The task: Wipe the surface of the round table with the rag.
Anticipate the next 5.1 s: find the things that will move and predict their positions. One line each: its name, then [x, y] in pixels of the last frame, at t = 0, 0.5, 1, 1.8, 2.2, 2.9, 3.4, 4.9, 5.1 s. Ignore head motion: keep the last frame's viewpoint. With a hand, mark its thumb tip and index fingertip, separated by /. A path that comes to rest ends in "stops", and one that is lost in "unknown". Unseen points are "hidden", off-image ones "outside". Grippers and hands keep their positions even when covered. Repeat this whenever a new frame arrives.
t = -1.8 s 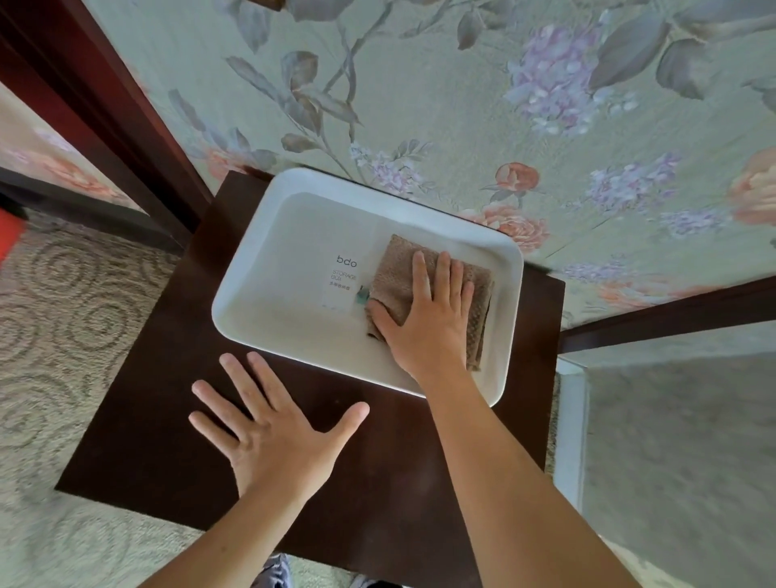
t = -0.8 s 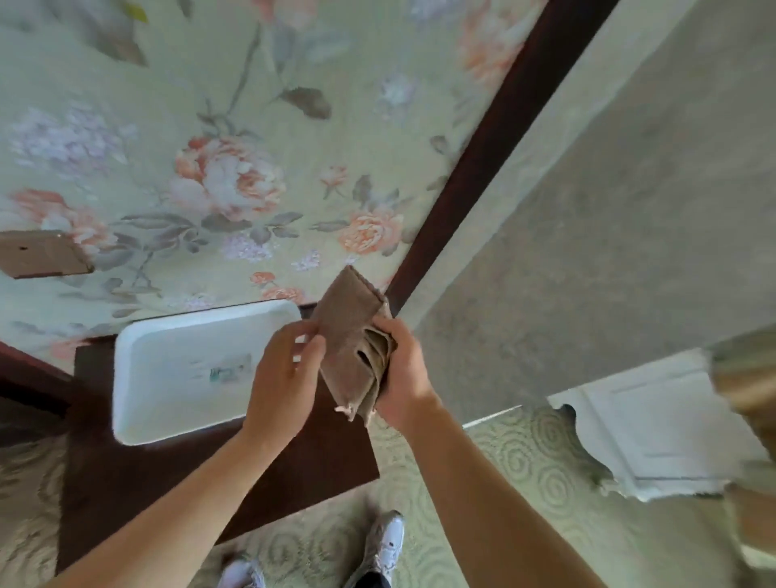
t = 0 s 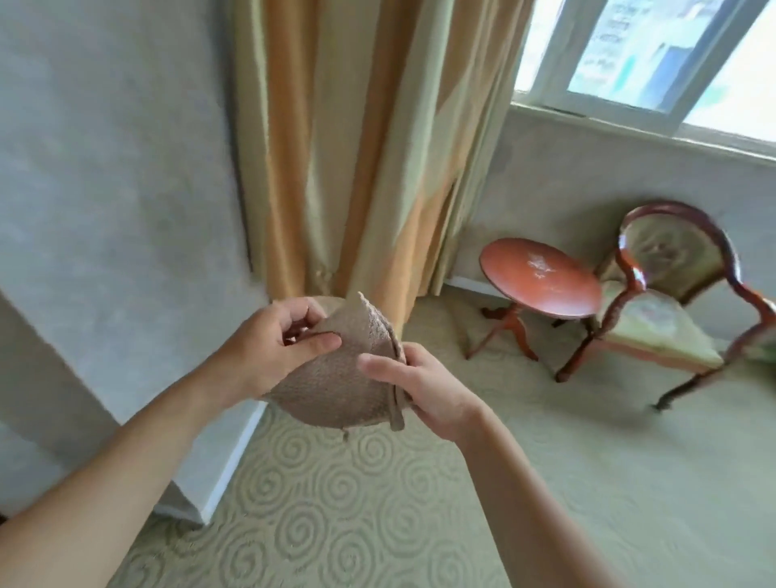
brown folded rag: [343, 370] [538, 303] [599, 264] [635, 251] [602, 254] [567, 240] [540, 248] hidden [600, 255]
left hand: [340, 339]/[331, 342] [548, 261]/[542, 265] [608, 223]/[592, 239] [577, 242]/[561, 252] [545, 256]/[530, 254] [525, 264]/[509, 258] stops
right hand: [358, 360]/[346, 366] [552, 274]/[532, 282] [629, 245]/[604, 251] [659, 241]/[638, 238] [620, 247]/[606, 247] [571, 232]/[566, 237] [532, 249]/[525, 246] unknown

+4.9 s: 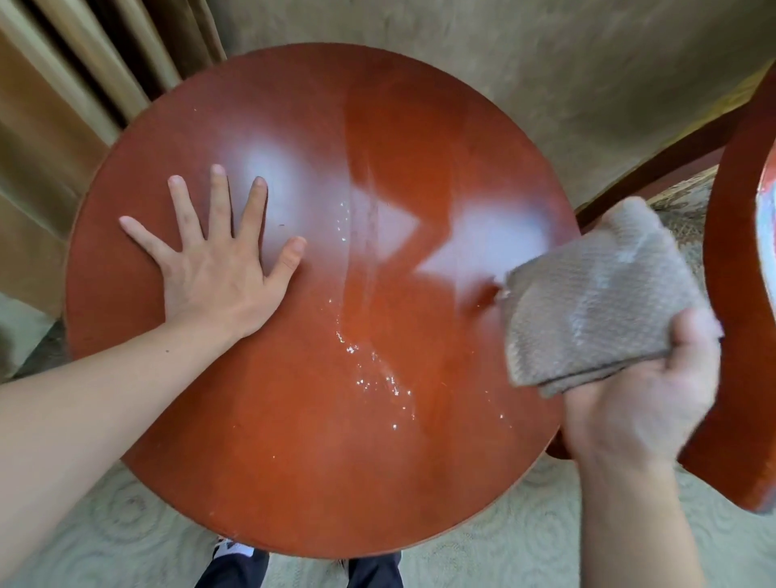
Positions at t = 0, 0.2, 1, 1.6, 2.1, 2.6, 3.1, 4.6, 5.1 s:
brown folded rag: hidden [654, 247] [459, 391] [379, 266] [378, 131] [353, 335] [369, 292] [409, 202] [342, 169]
left hand: [298, 233]/[255, 181] [298, 234]/[254, 183] [298, 235]/[256, 185] [283, 227]/[258, 188] [281, 222]/[258, 180] [283, 226]/[257, 184] [280, 226]/[257, 185] [286, 228]/[256, 188] [288, 223]/[257, 180]

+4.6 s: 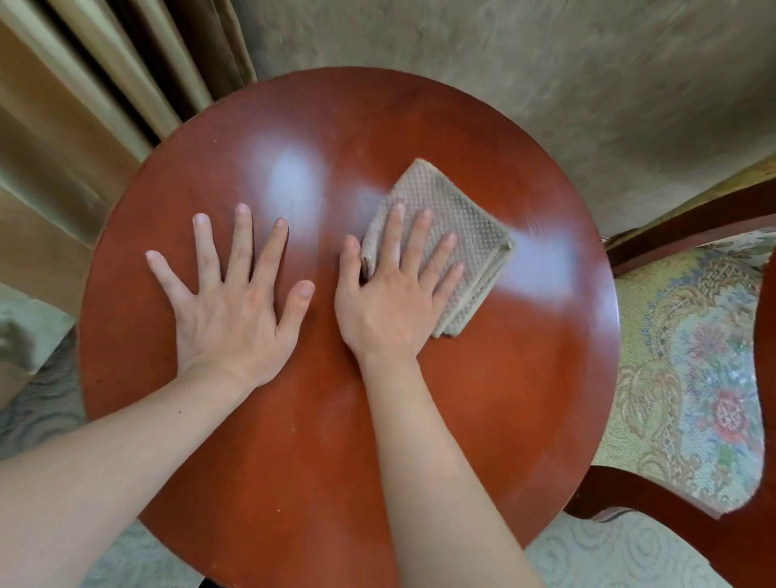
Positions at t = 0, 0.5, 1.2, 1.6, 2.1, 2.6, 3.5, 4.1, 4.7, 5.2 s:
brown folded rag: [434, 249] [366, 212] [376, 388] [502, 225] [457, 443] [423, 325] [408, 349] [458, 351] [394, 427] outside
left hand: [305, 276]/[276, 225] [306, 274]/[277, 220] [310, 280]/[273, 219] [318, 286]/[273, 219] [318, 287]/[271, 217] [316, 287]/[272, 220] [318, 287]/[276, 219] [316, 288]/[275, 221] [290, 286]/[274, 234] [678, 442]/[615, 343]
right hand: [353, 243]/[403, 208] [319, 253]/[317, 199] [314, 435]/[323, 366] [448, 239]/[462, 190] [384, 467]/[418, 409] [351, 332]/[382, 278] [351, 396]/[356, 332] [399, 373]/[417, 312] [349, 472]/[347, 401] outside

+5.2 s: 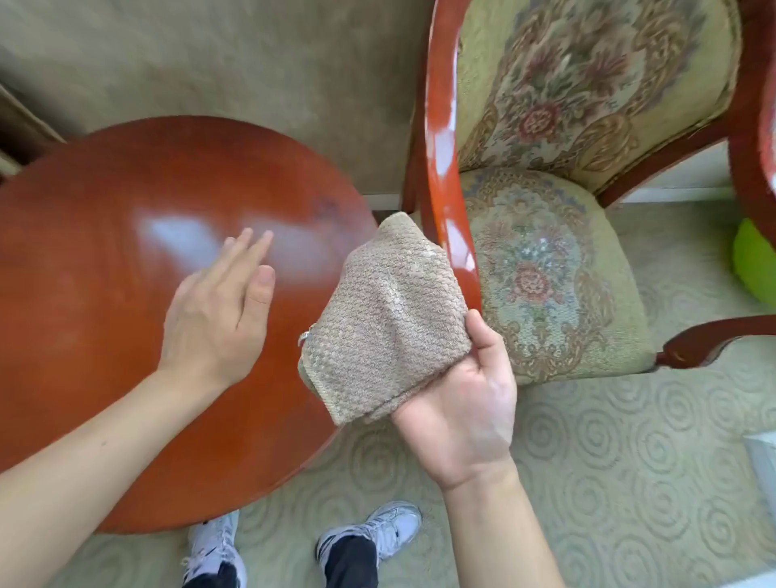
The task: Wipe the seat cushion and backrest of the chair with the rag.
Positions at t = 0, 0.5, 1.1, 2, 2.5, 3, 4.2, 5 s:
brown folded rag: [383, 321] [729, 256] [710, 245] [601, 241] [532, 244] [642, 188] [655, 239] [544, 281]
left hand: [264, 266]/[266, 233] [678, 227]/[627, 195] [531, 270]/[494, 244] [506, 266]/[479, 240] [498, 266]/[477, 241] [513, 267]/[487, 240] [515, 247]/[487, 216] [512, 245]/[483, 214]
right hand: [451, 309]/[399, 284] outside/[733, 217] [766, 232]/[721, 219] [584, 230]/[589, 219] [541, 237]/[511, 237] [657, 171]/[629, 166] [717, 213]/[682, 204] [540, 282]/[522, 281]

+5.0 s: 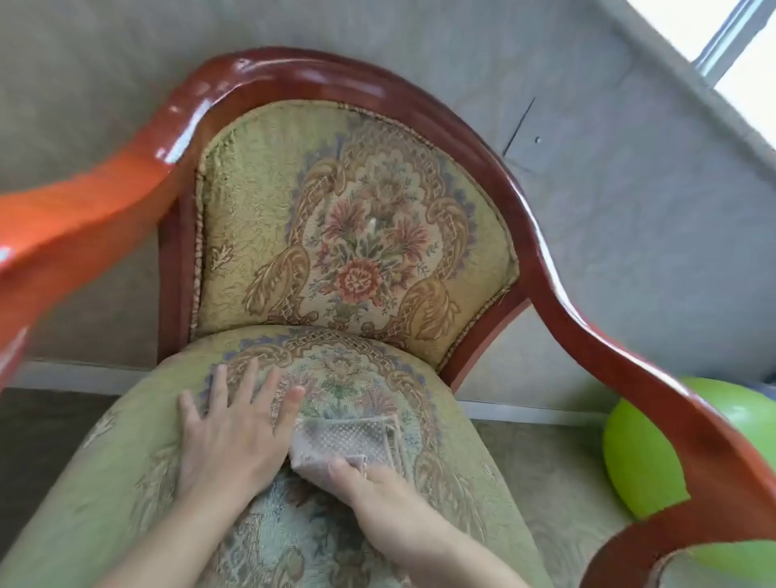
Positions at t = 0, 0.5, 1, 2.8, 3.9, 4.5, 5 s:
brown folded rag: [347, 453] [464, 305] [483, 201] [448, 194] hidden [373, 235] [377, 301]
left hand: [296, 390]/[275, 357] [325, 319]/[302, 279] [368, 253]/[340, 208] [348, 271]/[323, 219] [350, 273]/[323, 220] [349, 273]/[325, 220] [334, 266]/[322, 222]
right hand: [334, 452]/[316, 459] [512, 266]/[477, 260] [490, 198]/[466, 188] [428, 181]/[407, 175] unknown

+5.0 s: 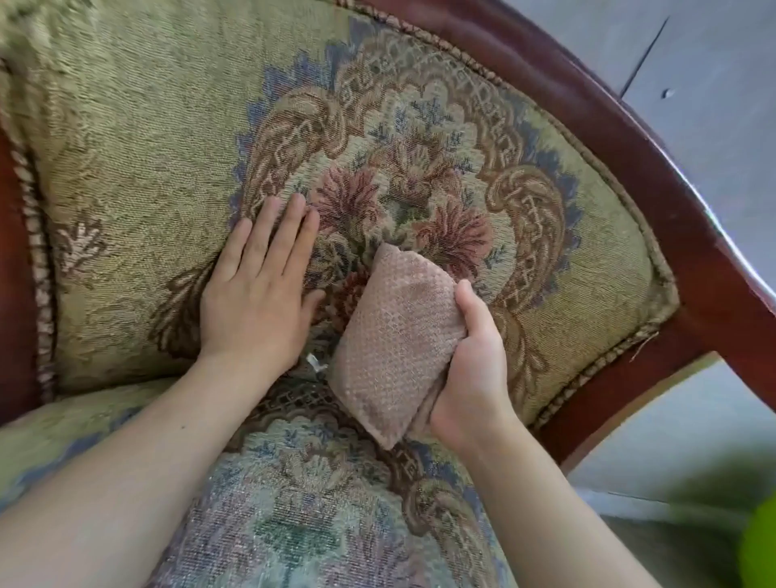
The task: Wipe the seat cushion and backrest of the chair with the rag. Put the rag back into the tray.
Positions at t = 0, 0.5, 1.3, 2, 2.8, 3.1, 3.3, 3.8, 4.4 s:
brown folded rag: [394, 344] outside hidden hidden hidden hidden hidden hidden hidden
left hand: [324, 280]/[303, 201] outside unknown
right hand: [456, 280]/[408, 284] outside unknown

